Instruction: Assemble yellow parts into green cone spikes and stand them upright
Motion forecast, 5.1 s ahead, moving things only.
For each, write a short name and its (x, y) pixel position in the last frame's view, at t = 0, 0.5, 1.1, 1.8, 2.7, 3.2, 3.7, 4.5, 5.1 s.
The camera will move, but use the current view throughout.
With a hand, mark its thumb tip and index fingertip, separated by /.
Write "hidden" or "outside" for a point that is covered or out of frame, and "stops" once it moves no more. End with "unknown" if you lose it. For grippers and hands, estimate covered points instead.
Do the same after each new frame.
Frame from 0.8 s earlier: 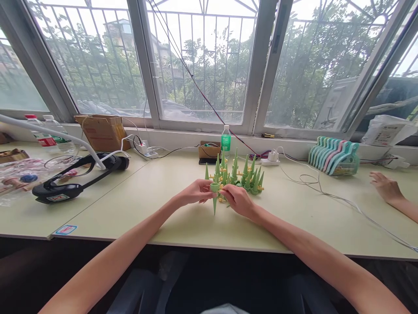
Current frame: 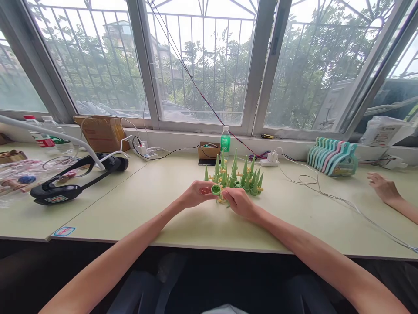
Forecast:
left hand: (219, 197)/(219, 193) (217, 196)/(216, 187) (214, 185)/(213, 198) (218, 201)/(218, 201) (216, 201)/(218, 191) (217, 194)/(213, 198) (217, 201)/(216, 195) (218, 200)/(215, 189) (218, 197)/(217, 189)

